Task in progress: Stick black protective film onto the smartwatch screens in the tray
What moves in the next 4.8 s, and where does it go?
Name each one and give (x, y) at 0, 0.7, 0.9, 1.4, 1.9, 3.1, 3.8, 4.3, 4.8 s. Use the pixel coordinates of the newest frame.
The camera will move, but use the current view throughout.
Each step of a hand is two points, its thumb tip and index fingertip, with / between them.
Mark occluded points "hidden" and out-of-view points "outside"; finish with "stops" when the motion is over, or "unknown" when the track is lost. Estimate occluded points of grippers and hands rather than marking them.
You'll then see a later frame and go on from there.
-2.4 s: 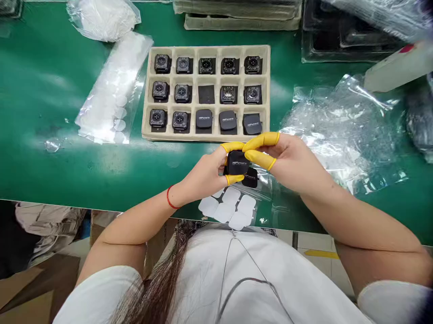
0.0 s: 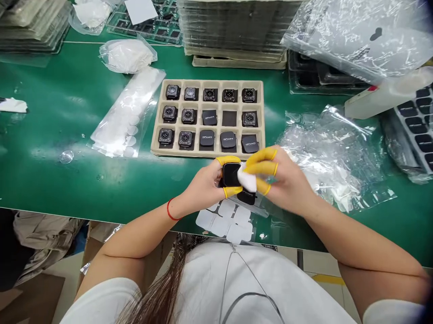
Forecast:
black smartwatch: (231, 176) (228, 167) (225, 166) (233, 175) (237, 178) (230, 118) stops
black smartwatch: (250, 119) (250, 119) (250, 119) (250, 119) (250, 119) hidden (233, 174) (234, 180) (233, 176)
white wiping cloth: (247, 179) (244, 157) (233, 156) (233, 156) (233, 156) (233, 156) (233, 156) (233, 156) (230, 156)
clear backing sheet with black films: (250, 201) (250, 189) (253, 184) (257, 200) stops
black protective film: (247, 196) (247, 185) (246, 179) (246, 177) (239, 178) hidden hidden hidden hidden
left hand: (244, 191)/(241, 164) (242, 182)/(234, 154) (238, 181)/(230, 152) (244, 190)/(241, 162) (243, 190)/(242, 166) (238, 179)/(235, 156) (247, 183)/(241, 156) (248, 195)/(243, 168) (246, 188)/(240, 164)
right hand: (243, 174)/(238, 175) (249, 166)/(246, 156) (251, 174)/(247, 172) (250, 166)/(248, 168) (243, 170)/(238, 168) (237, 106)/(234, 107) (244, 174)/(233, 173) (256, 172)/(251, 174) (241, 157)/(239, 157)

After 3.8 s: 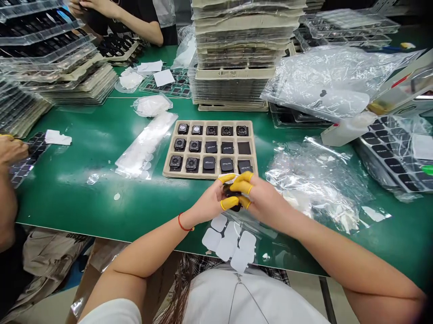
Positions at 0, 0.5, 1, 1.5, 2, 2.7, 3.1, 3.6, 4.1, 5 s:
black smartwatch: (231, 192) (233, 197) (232, 194) (229, 192) (224, 184) (232, 192) (233, 193) (233, 194) (233, 193) (247, 142)
white wiping cloth: (231, 176) (231, 176) (230, 177) (232, 194) (236, 171) stops
clear backing sheet with black films: (249, 210) (249, 210) (249, 210) (245, 206) (240, 202) (247, 212) stops
left hand: (242, 198)/(238, 177) (245, 210)/(240, 187) (243, 203)/(238, 183) (240, 209)/(238, 186) (234, 196)/(226, 174) (241, 202)/(236, 182) (239, 204)/(238, 183) (240, 204)/(237, 183) (240, 203)/(237, 184) (240, 202)/(237, 179)
right hand: (241, 192)/(232, 191) (250, 189)/(246, 191) (239, 178)/(237, 178) (232, 198)/(228, 201) (239, 186)/(236, 182) (237, 188)/(237, 188) (237, 188)/(236, 190) (235, 189)/(236, 190) (234, 189)/(234, 190) (249, 139)/(247, 140)

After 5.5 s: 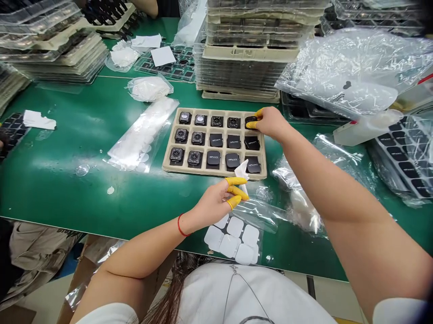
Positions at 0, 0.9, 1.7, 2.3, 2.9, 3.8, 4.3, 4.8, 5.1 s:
black smartwatch: (251, 121) (240, 191) (227, 191) (234, 182) (224, 174) (220, 169) (239, 192) stops
white wiping cloth: (242, 174) (242, 174) (234, 191) (250, 165) (253, 164) stops
clear backing sheet with black films: (257, 214) (257, 214) (257, 214) (257, 214) (249, 184) (249, 184) (258, 216) stops
black protective film: hidden hidden hidden hidden hidden (270, 181) (246, 195) (243, 194) (241, 191)
black protective film: hidden hidden hidden hidden hidden (245, 180) (254, 211) stops
left hand: (243, 199)/(245, 184) (251, 205)/(245, 181) (247, 204)/(244, 179) (247, 194)/(238, 171) (238, 184)/(224, 161) (234, 177)/(223, 159) (248, 205)/(246, 180) stops
right hand: (244, 125)/(250, 123) (277, 176)/(272, 174) (242, 192)/(237, 195) (244, 171)/(244, 157) (273, 241)/(249, 209) (279, 172)/(277, 173) (245, 186)/(244, 186) (243, 187)/(243, 187) (249, 184)/(244, 180)

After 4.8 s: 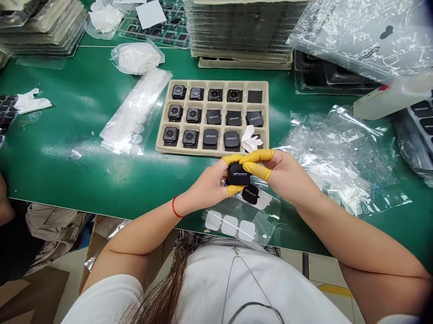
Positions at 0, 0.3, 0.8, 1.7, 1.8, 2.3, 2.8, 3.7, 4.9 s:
black smartwatch: (237, 174) (237, 171) (255, 95) stops
black smartwatch: (235, 96) (235, 96) (235, 96) (236, 173) (236, 172) (238, 171) (235, 171) (225, 156) (233, 165)
white wiping cloth: (251, 139) (251, 139) (251, 139) (251, 139) (251, 139) (249, 138) (236, 177) (239, 147) (239, 147)
clear backing sheet with black films: (254, 197) (254, 197) (254, 197) (254, 197) (254, 197) (254, 197) (251, 187) (247, 171) (253, 196)
black protective film: (250, 193) (250, 193) (250, 193) (250, 193) (250, 193) (250, 193) (250, 183) (249, 165) (260, 171)
left hand: (245, 187)/(245, 161) (246, 186)/(245, 159) (239, 180)/(243, 155) (249, 187)/(245, 149) (249, 187)/(246, 154) (246, 185)/(242, 159) (248, 189)/(245, 161) (238, 171)/(227, 141) (245, 178)/(237, 154)
right hand: (239, 166)/(239, 166) (247, 163)/(241, 159) (265, 86)/(261, 81) (241, 170)/(233, 166) (249, 170)/(243, 172) (248, 147)/(245, 147) (236, 177)/(229, 180) (255, 161)/(250, 157) (264, 161)/(263, 162)

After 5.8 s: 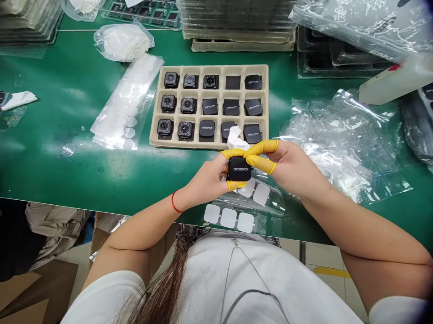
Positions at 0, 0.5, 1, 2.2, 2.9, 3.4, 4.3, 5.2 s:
black smartwatch: (238, 168) (240, 167) (231, 81) stops
black smartwatch: (211, 82) (211, 82) (211, 82) (237, 167) (233, 165) (225, 174) (227, 153) (234, 163)
white wiping cloth: (237, 140) (237, 140) (237, 140) (237, 140) (246, 139) (231, 172) (232, 140) (232, 140)
left hand: (249, 184)/(246, 156) (249, 185)/(248, 156) (240, 174)/(245, 155) (251, 184)/(247, 154) (244, 179)/(239, 153) (247, 189)/(243, 162) (244, 170)/(230, 144) (243, 176)/(237, 152)
right hand: (243, 159)/(243, 159) (234, 174)/(231, 151) (226, 66)/(229, 71) (254, 168)/(248, 174) (250, 150)/(244, 151) (240, 167)/(230, 171) (248, 158)/(246, 157) (242, 156)/(241, 154)

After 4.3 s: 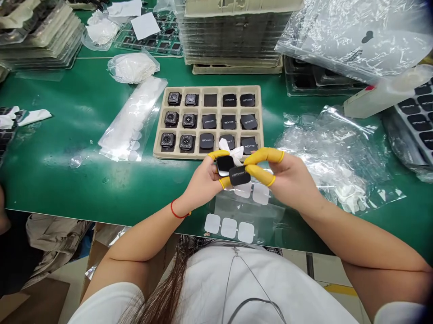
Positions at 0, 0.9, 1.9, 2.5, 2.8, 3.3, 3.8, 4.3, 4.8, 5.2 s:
black smartwatch: (225, 164) (232, 173) (210, 99) stops
black smartwatch: (191, 99) (191, 99) (191, 99) (212, 115) (227, 180) (234, 179) (229, 172) (224, 165) (215, 162) (213, 159)
white wiping cloth: (231, 150) (231, 150) (231, 150) (231, 150) (231, 150) (231, 150) (224, 180) (232, 146) (233, 145) (235, 144)
clear backing sheet with black films: (250, 192) (250, 192) (250, 192) (234, 187) (254, 203) (254, 203) (250, 193) (246, 183) (243, 152) (242, 164)
left hand: (241, 180)/(228, 156) (241, 185)/(235, 163) (238, 186)/(240, 168) (224, 165)/(218, 143) (247, 194)/(225, 146) (246, 194)/(239, 169) (243, 197)/(238, 173) (238, 180)/(228, 153) (230, 176)/(214, 147) (225, 175)/(218, 145)
right hand: (244, 169)/(242, 168) (239, 167)/(238, 165) (207, 86)/(210, 88) (206, 128)/(201, 122) (232, 177)/(226, 170) (279, 145)/(276, 140) (233, 181)/(227, 185) (236, 168)/(233, 150) (257, 153)/(252, 139) (259, 167)/(250, 151)

